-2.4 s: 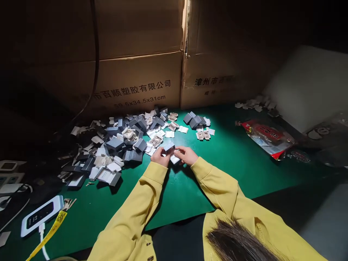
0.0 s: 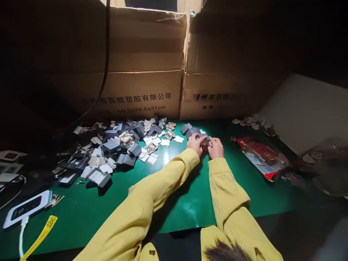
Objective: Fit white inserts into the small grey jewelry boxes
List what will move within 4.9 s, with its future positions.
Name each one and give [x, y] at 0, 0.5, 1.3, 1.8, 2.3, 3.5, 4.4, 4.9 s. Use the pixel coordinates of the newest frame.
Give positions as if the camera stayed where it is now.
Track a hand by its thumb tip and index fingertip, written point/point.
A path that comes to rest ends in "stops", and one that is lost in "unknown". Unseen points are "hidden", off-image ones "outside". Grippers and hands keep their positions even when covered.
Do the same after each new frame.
small grey jewelry box: [205, 141] [197, 144] stops
small grey jewelry box: hidden hidden [149, 149] [172, 150] [174, 146] [156, 157] [165, 154] [165, 155]
small flat insert: hidden hidden hidden hidden hidden [170, 153] [173, 149] [178, 145]
left hand: [202, 145]/[206, 138] [157, 150]/[154, 139] [140, 149]/[141, 145] [158, 154]/[161, 149] [168, 157]/[167, 150] [151, 149]/[160, 149] [161, 149]/[168, 147] [160, 149]/[167, 148]
right hand: [208, 145]/[206, 140] [197, 149]/[193, 145] [168, 155]/[166, 152] [171, 154]/[174, 145] [175, 152]/[178, 143] [171, 155]/[169, 152] [177, 148]/[176, 148] [182, 146]/[181, 148]

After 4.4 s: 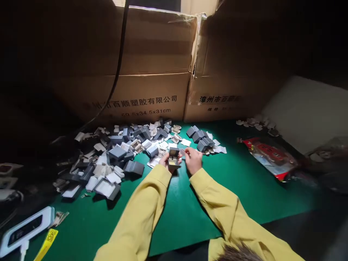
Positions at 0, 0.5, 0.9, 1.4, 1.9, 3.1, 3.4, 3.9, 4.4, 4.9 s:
small grey jewelry box: [174, 158] [174, 159] [178, 159] [179, 161] [178, 161] [179, 158] [178, 158] [172, 158] [166, 156] [173, 158]
small flat insert: [183, 152] [189, 149] [178, 160] [177, 166] hidden hidden hidden hidden hidden hidden
left hand: [170, 153]/[177, 151] [168, 153]/[176, 152] [174, 155]/[178, 154] [175, 158]/[179, 154] [174, 158]/[178, 154] [176, 158]/[179, 152] [175, 158]/[178, 152] [167, 155]/[169, 149] [162, 154]/[166, 149] [167, 156]/[171, 151]
right hand: [187, 152]/[185, 151] [193, 149]/[191, 151] [181, 161]/[178, 162] [178, 166]/[177, 167] [181, 169]/[175, 169] [178, 162]/[179, 163] [176, 163]/[178, 164] [187, 155]/[184, 154] [180, 164]/[180, 159] [183, 160]/[183, 152]

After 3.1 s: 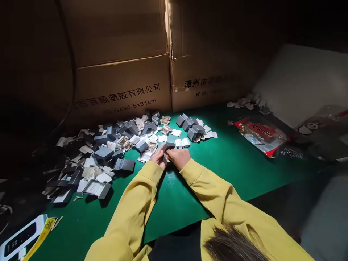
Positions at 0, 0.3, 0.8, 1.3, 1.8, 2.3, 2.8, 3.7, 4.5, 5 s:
small grey jewelry box: [167, 151] [166, 151] [160, 151] [155, 150] [162, 151] [164, 152] [168, 154] [170, 156] [170, 155] [165, 152]
white lid insert: hidden hidden [169, 153] [173, 152] [171, 147] [174, 145] [166, 149] [170, 150] [166, 148] [164, 147]
left hand: [164, 150]/[167, 144] [163, 151]/[165, 145] [155, 149]/[156, 143] [150, 148]/[154, 143] [156, 149]/[160, 144] [159, 150]/[163, 144] [163, 152]/[166, 147] [165, 151]/[168, 148] [165, 153]/[167, 149] [160, 151]/[162, 144]
right hand: [167, 155]/[169, 155] [165, 155]/[168, 156] [174, 146]/[172, 145] [170, 156]/[170, 151] [171, 151]/[171, 143] [176, 143]/[174, 143] [170, 148]/[166, 150] [170, 149]/[170, 146] [171, 148]/[171, 146] [186, 147]/[182, 139]

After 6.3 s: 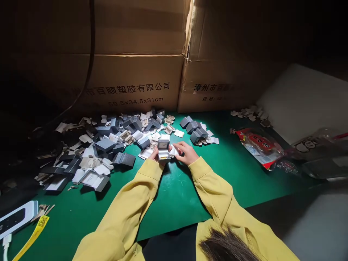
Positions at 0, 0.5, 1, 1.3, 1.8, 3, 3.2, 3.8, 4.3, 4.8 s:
left hand: [158, 147]/[162, 142] [158, 147]/[163, 143] [162, 149]/[161, 142] [164, 150]/[160, 143] [164, 150]/[159, 143] [163, 150]/[160, 142] [164, 151]/[161, 142] [165, 152]/[161, 143] [166, 152]/[161, 143] [162, 151]/[158, 143]
right hand: [177, 155]/[171, 145] [174, 154]/[173, 145] [169, 149]/[168, 144] [167, 152]/[167, 147] [167, 156]/[166, 154] [169, 152]/[168, 149] [169, 153]/[166, 150] [169, 155]/[165, 153] [168, 156]/[167, 152] [164, 157]/[162, 155]

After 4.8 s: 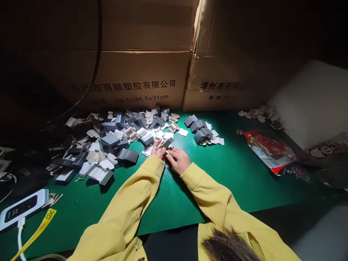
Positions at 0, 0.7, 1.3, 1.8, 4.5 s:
small grey jewelry box: [167, 147] [171, 149] [172, 152] [177, 149] [179, 154]
left hand: [166, 148]/[161, 140] [164, 146]/[168, 142] [171, 152]/[173, 150] [172, 152]/[173, 149] [162, 213]/[160, 217]
right hand: [167, 155]/[165, 153] [171, 149]/[175, 155] [172, 150]/[175, 152] [175, 147]/[177, 148] [182, 145]/[182, 143]

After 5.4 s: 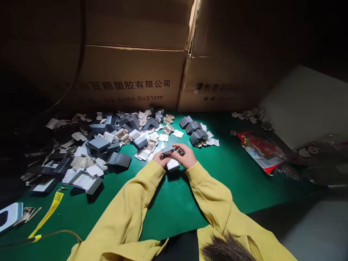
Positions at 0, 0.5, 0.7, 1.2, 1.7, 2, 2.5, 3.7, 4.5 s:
small grey jewelry box: [171, 158] [173, 156] [173, 155] [172, 154] [167, 157] [167, 152] [171, 150] [206, 145] [205, 153]
white folded insert: [173, 165] [173, 159] [172, 158] [171, 157] [166, 159] [165, 155] hidden hidden hidden
right hand: [172, 153]/[170, 147] [174, 151]/[172, 150] [172, 149]/[171, 147] [173, 151]/[174, 149] [174, 150]/[171, 148] [173, 148]/[174, 146] [165, 152]/[167, 153] [210, 148]/[205, 140] [179, 152]/[175, 158]

